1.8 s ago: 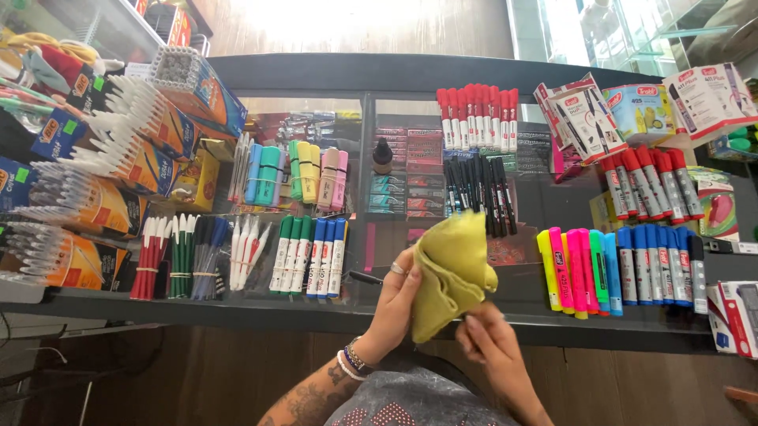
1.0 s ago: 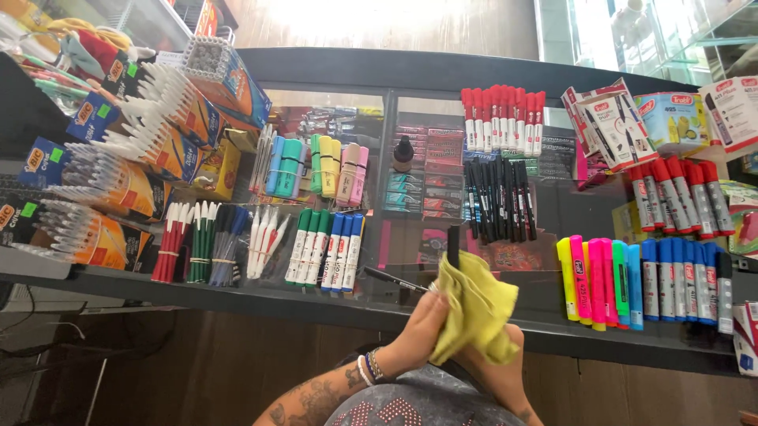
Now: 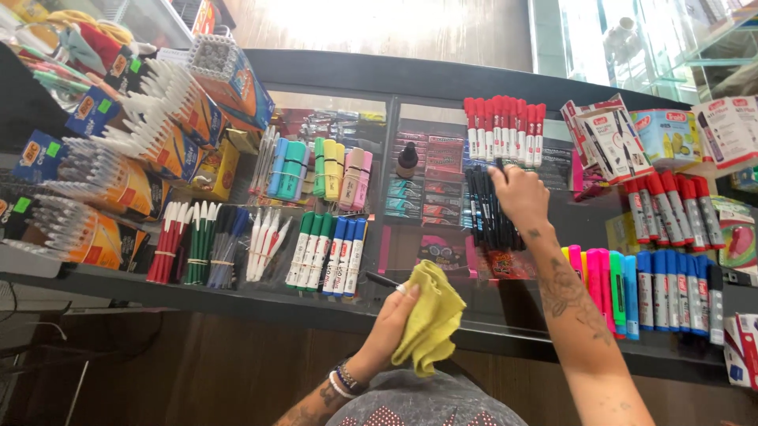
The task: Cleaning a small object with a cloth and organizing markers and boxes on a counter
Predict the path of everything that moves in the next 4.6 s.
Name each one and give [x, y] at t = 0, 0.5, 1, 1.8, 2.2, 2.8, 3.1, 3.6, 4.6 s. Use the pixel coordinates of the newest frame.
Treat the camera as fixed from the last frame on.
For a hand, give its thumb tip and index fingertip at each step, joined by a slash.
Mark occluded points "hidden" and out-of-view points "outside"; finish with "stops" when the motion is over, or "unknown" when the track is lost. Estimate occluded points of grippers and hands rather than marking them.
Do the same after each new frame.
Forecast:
yellow cloth: [431, 316] [356, 269] [392, 259] [413, 277] [467, 325] [474, 354] [449, 336] [437, 325] [332, 92]
thin black marker: [502, 178] [537, 209] stops
thin black marker: [384, 280] [416, 287] [444, 293] [465, 271] [474, 261] [530, 272] [550, 214] [547, 207] [547, 207]
left hand: [420, 288]/[436, 292] [349, 272]/[360, 258] [371, 279]/[377, 279] [398, 265]/[410, 275] [454, 294]/[466, 300] [478, 315]/[482, 335] [453, 302]/[459, 323] [438, 295]/[440, 304] [415, 183]/[425, 141]
right hand: [493, 168]/[507, 186] [402, 302]/[416, 284] [462, 314]/[466, 303] [426, 341]/[438, 341] [469, 334]/[472, 324] [530, 261]/[520, 267] [546, 177]/[552, 199] [487, 222]/[485, 219] [510, 327]/[505, 322]

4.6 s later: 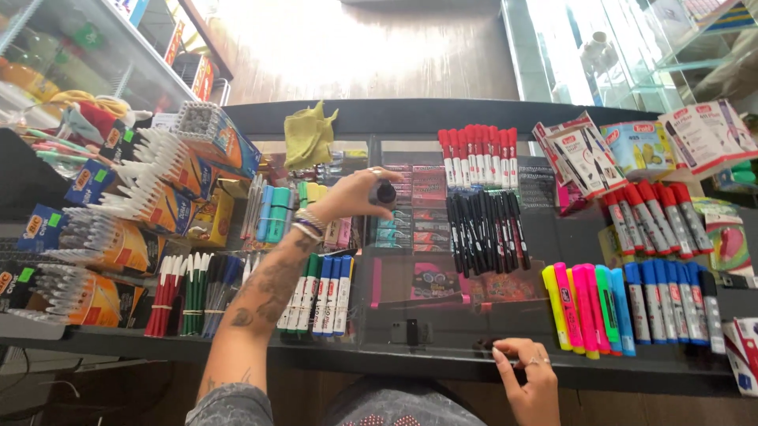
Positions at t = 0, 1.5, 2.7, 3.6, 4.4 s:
thin black marker: [521, 230] [521, 230] [528, 215] [524, 302] [482, 285]
small dark bottle: [383, 193] [340, 150] stops
white cardboard box for black markers: [585, 159] [582, 157] [452, 325] stops
left hand: [392, 217]/[398, 175] [382, 353]/[382, 316] [475, 362]/[470, 309] [476, 334]/[475, 300] [469, 333]/[475, 311]
right hand: [499, 353]/[494, 348] [566, 190]/[612, 150] [514, 203]/[526, 205] [570, 292]/[568, 271] [482, 292]/[472, 282]

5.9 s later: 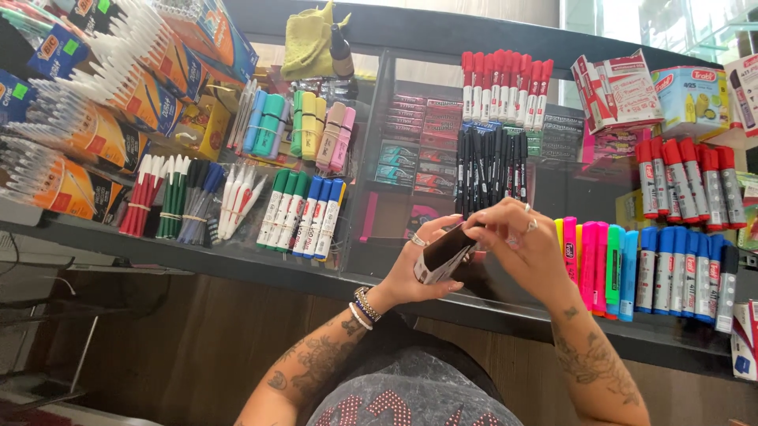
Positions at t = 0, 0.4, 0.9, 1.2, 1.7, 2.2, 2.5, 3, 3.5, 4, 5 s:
thin black marker: [523, 168] [523, 168] [523, 168] [523, 168] [534, 178] [543, 172] [543, 212] [473, 235] [476, 226] [469, 231] hidden
left hand: [462, 288]/[457, 218] [458, 285]/[457, 216] [460, 285]/[461, 225] [461, 282]/[460, 222] [462, 280]/[455, 216] [462, 276]/[456, 218] [460, 271]/[457, 217] [459, 274]/[456, 218] [465, 279]/[458, 217] stops
right hand: [470, 231]/[475, 222] [464, 228]/[472, 222] [466, 229]/[469, 223] [479, 228]/[471, 225] [535, 152]/[540, 145] [540, 141]/[548, 131] [583, 185]/[583, 180] [489, 228]/[477, 232] [488, 235]/[475, 221] [478, 234]/[470, 226] [479, 237]/[472, 227]

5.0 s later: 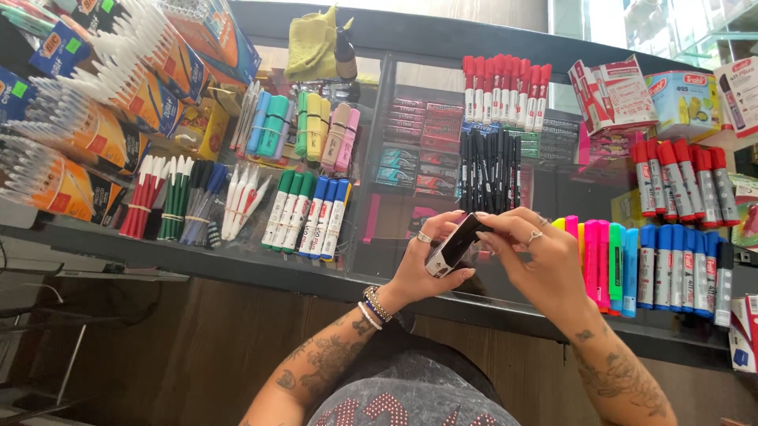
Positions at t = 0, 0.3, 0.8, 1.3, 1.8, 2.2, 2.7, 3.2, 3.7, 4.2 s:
white cardboard box for black markers: [456, 246] [453, 246] [454, 251] [454, 252] [454, 256] [448, 275] [448, 273] [454, 256] [459, 235] [462, 235]
left hand: [475, 275]/[460, 214] [473, 274]/[459, 214] [472, 279]/[460, 216] [469, 286]/[468, 216] [463, 288]/[472, 229] [467, 297]/[469, 227] [469, 290]/[465, 226] [466, 275]/[467, 223] [458, 246]/[454, 228] [459, 243]/[465, 237]
right hand: [486, 233]/[479, 223] [480, 234]/[472, 226] [485, 242]/[480, 227] [469, 261]/[475, 243] [471, 276]/[489, 253] [480, 274]/[475, 269] [481, 274]/[468, 266] [464, 272]/[481, 251] [473, 260]/[482, 227] [485, 255]/[482, 235]

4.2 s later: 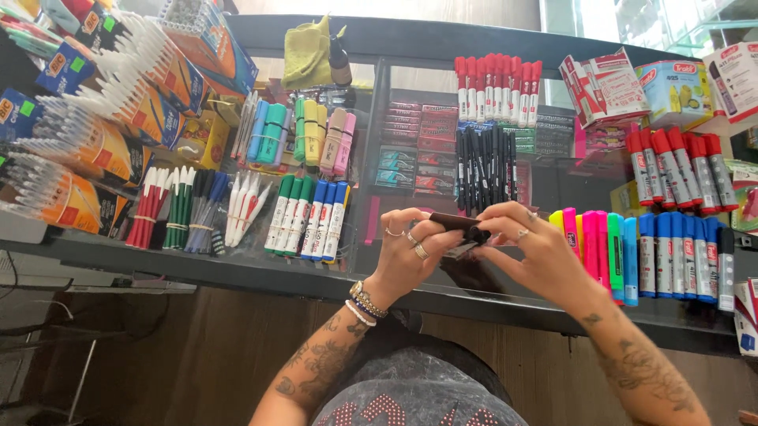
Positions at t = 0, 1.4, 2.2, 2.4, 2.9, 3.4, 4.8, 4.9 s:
thin black marker: hidden hidden [475, 147] [504, 133] [513, 246] [474, 237] hidden hidden
white cardboard box for black markers: [457, 233] [459, 247] [458, 251] [455, 242] [457, 233] [460, 238] stops
left hand: [454, 241]/[459, 235] [462, 256]/[453, 232] [448, 263]/[452, 248] [445, 258]/[442, 250] [451, 254]/[441, 251] [455, 256]/[445, 251] [456, 256]/[453, 253] [456, 258]/[454, 254]
right hand: [480, 251]/[476, 231] [474, 257]/[476, 237] [467, 139]/[475, 124] [515, 121]/[515, 100] [538, 259]/[571, 242] [472, 247]/[471, 237] [472, 244]/[473, 247] [474, 244]/[473, 245]

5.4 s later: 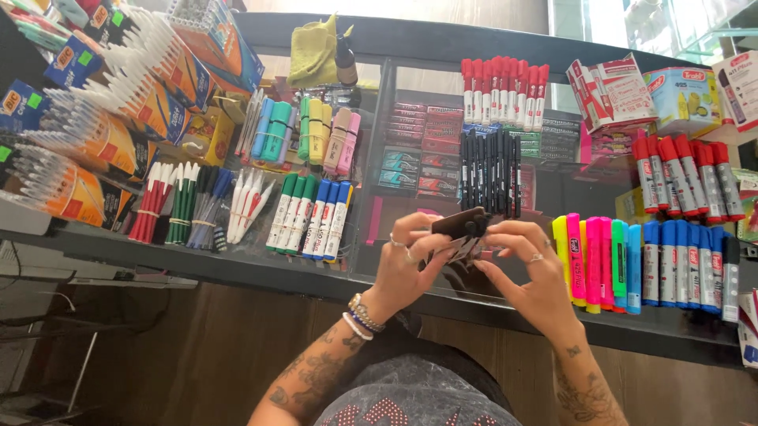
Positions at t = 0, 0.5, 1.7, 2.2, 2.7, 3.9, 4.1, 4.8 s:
white cardboard box for black markers: [462, 232] [469, 240] [467, 243] [465, 239] [465, 239] [464, 242] [463, 244] [465, 248]
left hand: [451, 251]/[447, 242] [451, 250]/[451, 245] [471, 259]/[462, 245] [468, 255]/[454, 246] [466, 251]/[451, 242] [463, 257]/[450, 247] [464, 260]/[450, 250] [467, 259]/[454, 253]
right hand: [478, 261]/[487, 233] [460, 256]/[468, 247] [478, 260]/[486, 250] [484, 255]/[494, 245] [481, 254]/[495, 244] [472, 261]/[483, 253] [473, 266]/[484, 255] [475, 269]/[484, 252]

